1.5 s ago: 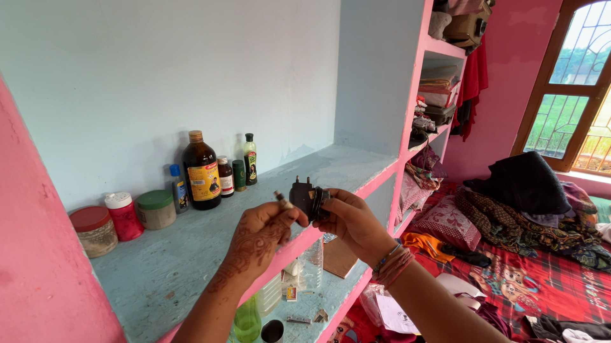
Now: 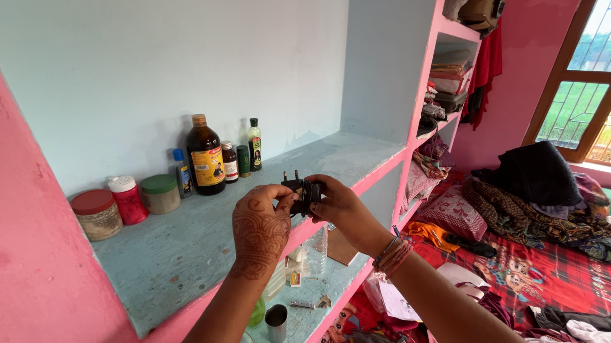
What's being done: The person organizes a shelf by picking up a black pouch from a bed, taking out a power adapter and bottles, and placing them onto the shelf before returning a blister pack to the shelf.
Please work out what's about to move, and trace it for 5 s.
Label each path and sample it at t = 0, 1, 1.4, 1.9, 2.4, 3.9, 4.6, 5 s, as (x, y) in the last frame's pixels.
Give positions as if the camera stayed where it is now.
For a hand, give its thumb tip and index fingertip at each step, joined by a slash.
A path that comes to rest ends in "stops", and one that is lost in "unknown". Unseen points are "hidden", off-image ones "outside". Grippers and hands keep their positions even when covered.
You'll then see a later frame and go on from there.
black power adapter with coiled cord: (302, 195) (288, 201) (282, 208) (280, 208) (278, 208) (226, 195) (252, 188) (142, 222)
left hand: (295, 193)/(288, 193) (288, 213)/(279, 206) (277, 220)/(274, 212) (277, 219)/(269, 215) (268, 210)/(257, 195) (213, 206)/(205, 190) (230, 214)/(223, 209) (177, 270)/(169, 269)
right hand: (312, 208)/(305, 181) (292, 218)/(290, 190) (285, 225)/(282, 194) (280, 226)/(278, 195) (288, 210)/(289, 192) (236, 198)/(240, 183) (255, 200)/(260, 185) (147, 245)/(158, 206)

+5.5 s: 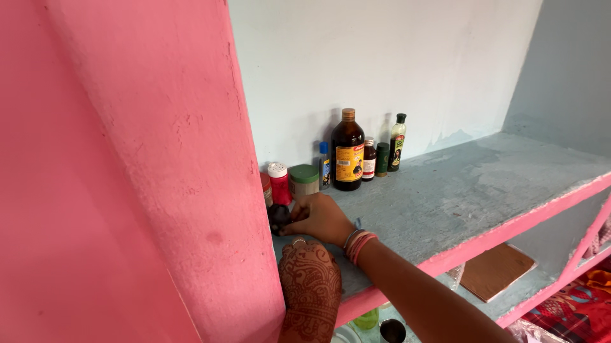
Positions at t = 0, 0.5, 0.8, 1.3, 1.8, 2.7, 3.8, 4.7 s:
left hand: (308, 260)/(301, 258) (323, 254)/(315, 255) (326, 248)/(317, 251) (327, 247)/(319, 253) (357, 258)/(370, 252) outside outside outside
right hand: (286, 234)/(295, 224) (292, 237)/(290, 228) (300, 227)/(295, 221) (308, 212)/(306, 212) (401, 230)/(399, 227) outside outside outside

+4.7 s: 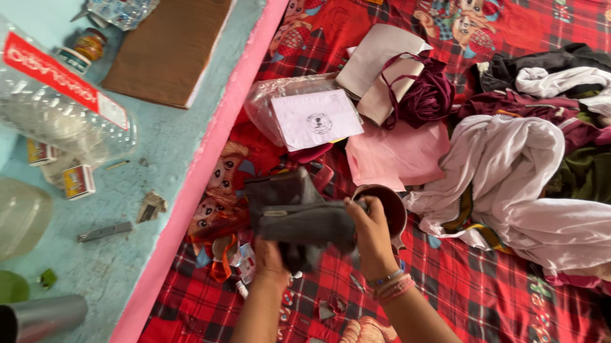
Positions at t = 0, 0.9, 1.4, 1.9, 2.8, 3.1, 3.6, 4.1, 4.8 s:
dark grey cloth pouch: (298, 219) (314, 280) (245, 310) (243, 324) (285, 257) (279, 279) (292, 294) (268, 328) outside
silver pill blister pack: (246, 261) (246, 261) (246, 261) (255, 265) (289, 265) (306, 265) (297, 265) (286, 264) hidden
left hand: (275, 222)/(296, 221) (295, 251)/(295, 251) (207, 291)/(196, 293) (204, 312)/(189, 311) (255, 332)/(252, 283) outside/(213, 296) outside outside outside
right hand: (347, 202)/(350, 201) (309, 242)/(298, 259) (305, 263)/(301, 244) (257, 273)/(237, 252) (279, 288)/(263, 272) (294, 327)/(276, 294) outside outside outside

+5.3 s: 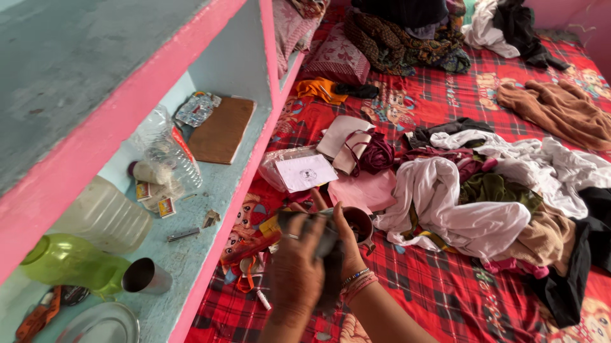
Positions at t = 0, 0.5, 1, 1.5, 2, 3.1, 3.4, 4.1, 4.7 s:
dark grey cloth pouch: (323, 248) (298, 232) (278, 241) (243, 253) (299, 272) (264, 339) stops
silver pill blister pack: hidden (324, 213) (319, 213) (292, 208) (306, 198) (129, 217) hidden hidden hidden
left hand: (316, 255)/(317, 211) (308, 240)/(312, 205) (306, 244)/(299, 210) (244, 264)/(236, 216) (291, 240)/(268, 205) (143, 219)/(127, 194) outside outside outside
right hand: (343, 203)/(313, 192) (334, 190)/(299, 183) (324, 192)/(289, 186) (308, 194)/(282, 182) (315, 197)/(314, 187) (195, 202)/(184, 169) outside outside outside

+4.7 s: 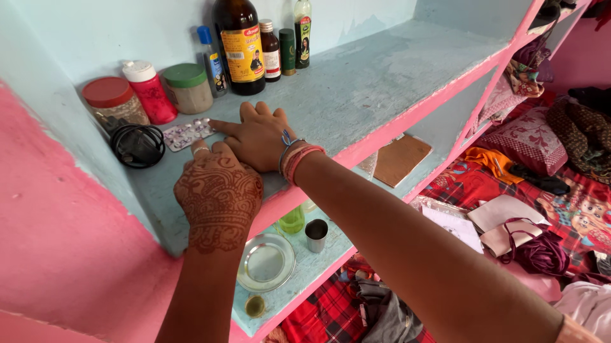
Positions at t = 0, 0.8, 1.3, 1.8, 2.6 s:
silver pill blister pack: (188, 133) (197, 131) stops
left hand: (241, 166)/(220, 152) (240, 148)/(216, 138) (228, 149)/(198, 137) (236, 149)/(214, 145) (259, 133)/(258, 125)
right hand: (227, 141)/(213, 124) (231, 124)/(223, 114) (224, 121)/(225, 122) (230, 127)/(227, 124) (290, 121)/(283, 113)

